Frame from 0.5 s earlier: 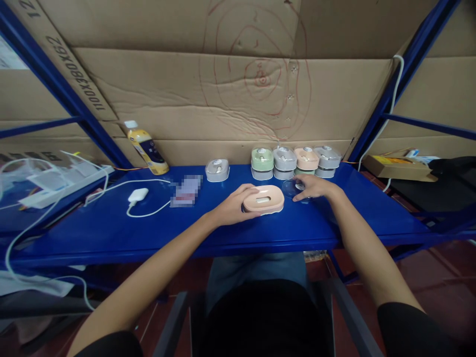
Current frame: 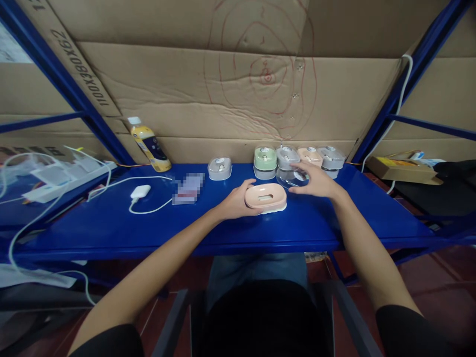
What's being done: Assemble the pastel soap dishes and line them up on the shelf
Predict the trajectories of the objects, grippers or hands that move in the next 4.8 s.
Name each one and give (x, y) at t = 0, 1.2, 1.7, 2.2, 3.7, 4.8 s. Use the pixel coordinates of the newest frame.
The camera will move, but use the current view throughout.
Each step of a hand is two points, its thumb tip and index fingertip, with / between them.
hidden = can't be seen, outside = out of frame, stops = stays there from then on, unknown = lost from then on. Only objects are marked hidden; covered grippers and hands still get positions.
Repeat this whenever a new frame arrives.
peach soap dish: (266, 197) (264, 200) (242, 184) (243, 171) stops
clear soap dish lid: (297, 178) (265, 193) (240, 178) (242, 163) stops
gray soap dish: (219, 172) (219, 172) (219, 172) hidden (265, 200) (267, 202)
clear soap dish lid: (219, 164) (219, 164) (219, 164) hidden (297, 169) (289, 180)
left hand: (263, 212)/(258, 181) (259, 214)/(260, 182) (244, 194)/(234, 175) (240, 172)/(231, 157) (261, 209)/(263, 202) (266, 215)/(262, 192)
right hand: (288, 192)/(285, 168) (271, 215)/(262, 181) (275, 190)/(275, 181) (271, 194)/(271, 188) (287, 176)/(289, 164) (280, 192)/(281, 176)

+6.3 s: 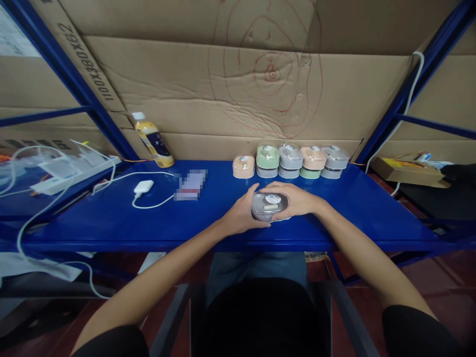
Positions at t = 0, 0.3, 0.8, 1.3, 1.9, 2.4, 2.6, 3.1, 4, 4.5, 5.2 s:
peach soap dish: (243, 170) (243, 170) (243, 170) (245, 173) (218, 173) stops
gray soap dish: (269, 208) (259, 196) (240, 158) (243, 160) (218, 160) stops
clear soap dish lid: (270, 201) (259, 188) (240, 152) (243, 152) (217, 152) stops
green soap dish: (268, 156) (268, 156) (268, 156) (265, 155) (239, 155) stops
gray soap dish: (267, 173) (267, 173) (267, 173) (265, 173) (239, 173) stops
gray soap dish: (291, 159) (291, 159) (291, 159) (288, 158) (262, 158) stops
clear soap dish lid: (291, 151) (291, 151) (291, 151) (288, 151) (262, 151) stops
gray soap dish: (289, 173) (289, 173) (289, 173) (287, 173) (262, 174) stops
peach soap dish: (313, 160) (313, 160) (313, 160) (310, 159) (285, 159) stops
clear soap dish lid: (313, 152) (313, 152) (313, 152) (311, 152) (285, 152) stops
green soap dish: (310, 174) (310, 174) (310, 174) (308, 173) (283, 174) stops
gray soap dish: (336, 159) (336, 159) (336, 159) (333, 159) (306, 159) (310, 158) (321, 153) (272, 189) (270, 197) (246, 180) (270, 195)
clear soap dish lid: (336, 152) (336, 152) (336, 152) (334, 152) (306, 152) (310, 151) (322, 148) (274, 183) (307, 170) (301, 184) (305, 175)
gray soap dish: (332, 174) (332, 174) (332, 174) (329, 173) (304, 173) (306, 169) stops
left hand: (270, 226)/(260, 182) (257, 211)/(247, 177) (250, 159)/(226, 153) (238, 151)/(234, 158) (211, 151)/(208, 157) (216, 150)/(209, 145) (237, 159)/(233, 154) (265, 199)/(265, 172) (266, 211)/(271, 193) (243, 187)/(242, 184) (264, 208)/(265, 189)
right hand: (271, 222)/(255, 194) (282, 179)/(272, 170) (365, 146)/(355, 149) (354, 147)/(332, 154) unknown

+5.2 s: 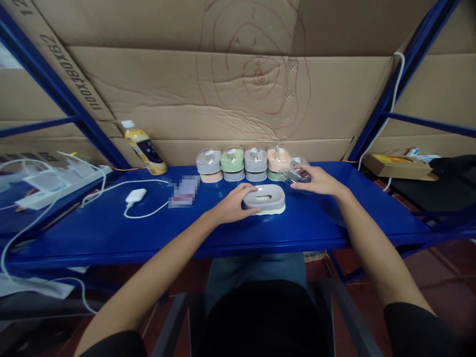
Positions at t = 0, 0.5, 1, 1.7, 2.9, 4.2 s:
gray soap dish: (264, 197) (265, 201) (267, 203) (317, 168) stops
clear soap dish lid: (297, 176) (265, 195) (267, 197) (316, 161) stops
gray soap dish: (299, 167) (299, 167) (299, 167) (299, 167) (262, 202) (264, 202)
clear soap dish lid: (299, 162) (299, 162) (299, 162) (299, 162) (265, 191) (290, 177)
left hand: (260, 210)/(260, 192) (263, 217)/(254, 176) (262, 217)/(256, 181) (259, 209)/(258, 195) (264, 223)/(262, 180) (262, 213)/(260, 192)
right hand: (289, 188)/(288, 171) (267, 213)/(261, 184) (268, 213)/(261, 188) (321, 156)/(322, 158) (260, 210)/(262, 184) (279, 181)/(282, 173)

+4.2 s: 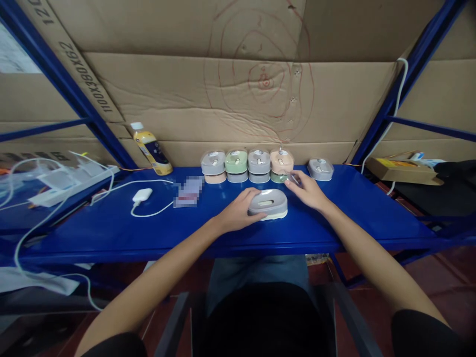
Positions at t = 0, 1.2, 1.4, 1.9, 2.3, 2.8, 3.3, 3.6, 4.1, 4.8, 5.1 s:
peach soap dish: (282, 164) (282, 164) (282, 164) (282, 164) (279, 163) (281, 179) (262, 206) (260, 207) (263, 202) (266, 203) (264, 208)
clear soap dish lid: (282, 157) (282, 157) (282, 157) (282, 157) (279, 156) (283, 173) (262, 199) (260, 200) (300, 174) (298, 179) (272, 194)
gray soap dish: (268, 203) (271, 208) (297, 204) (299, 174) (298, 173) (295, 170) stops
clear soap dish lid: (293, 179) (274, 201) (299, 198) (300, 167) stops
left hand: (265, 214)/(263, 194) (257, 212)/(255, 183) (256, 208)/(257, 188) (256, 208)/(256, 191) (256, 208)/(256, 192) (260, 208)/(254, 183) (263, 221)/(255, 189) (264, 224)/(254, 185) (258, 212)/(265, 203) (260, 217)/(262, 198) (261, 221)/(253, 182)
right hand: (283, 183)/(285, 176) (282, 225)/(272, 195) (303, 218)/(299, 194) (296, 182)/(302, 169) (281, 182)/(280, 155) (289, 195)/(283, 169) (281, 223)/(271, 196) (259, 221)/(255, 191) (294, 178)/(293, 170) (287, 187)/(289, 172) (272, 211)/(267, 186)

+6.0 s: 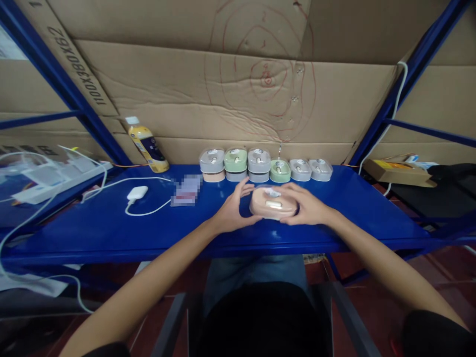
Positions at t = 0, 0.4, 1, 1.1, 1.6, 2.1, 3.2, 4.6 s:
peach soap dish: (273, 205) (323, 158) (327, 162) stops
clear soap dish lid: (274, 197) (323, 152) (328, 155) stops
green soap dish: (280, 173) (280, 173) (280, 173) (278, 174) (270, 210) (264, 206) (263, 207) (301, 155)
clear soap dish lid: (280, 166) (280, 166) (280, 166) (278, 166) (267, 203) (289, 184) (273, 193) (303, 149)
left hand: (260, 218)/(250, 178) (258, 206)/(251, 180) (256, 206)/(251, 185) (256, 206)/(251, 185) (262, 229)/(255, 183) (258, 222)/(264, 203) (260, 225)/(255, 185) (255, 203)/(249, 183)
right hand: (281, 220)/(271, 186) (315, 159)/(332, 150) (276, 179)/(278, 162) (270, 185)/(272, 170) (267, 223)/(257, 188) (286, 196)/(281, 173) (274, 204)/(266, 182) (295, 163)/(309, 147)

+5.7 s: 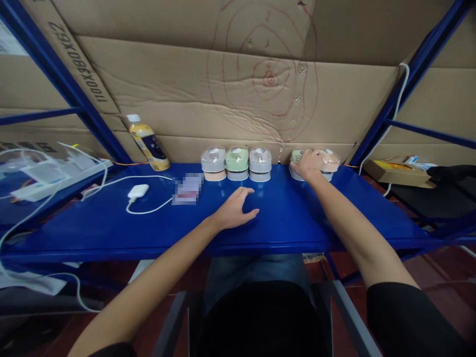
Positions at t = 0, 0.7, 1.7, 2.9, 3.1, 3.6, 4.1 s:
gray soap dish: (260, 161) (260, 160) (267, 202) (263, 196) (265, 200) (262, 201) (272, 198)
clear soap dish lid: (260, 154) (261, 154) (268, 195) (293, 178) (285, 183) (262, 195) (273, 193)
left hand: (258, 210)/(256, 194) (268, 173)/(268, 154) (263, 219)/(260, 179) (255, 206)/(259, 195) (260, 214)/(260, 187) (261, 213)/(255, 178) (253, 186)/(262, 172)
right hand: (290, 163)/(306, 153) (295, 160)/(302, 155) (266, 210)/(266, 188) (289, 172)/(287, 180) unknown

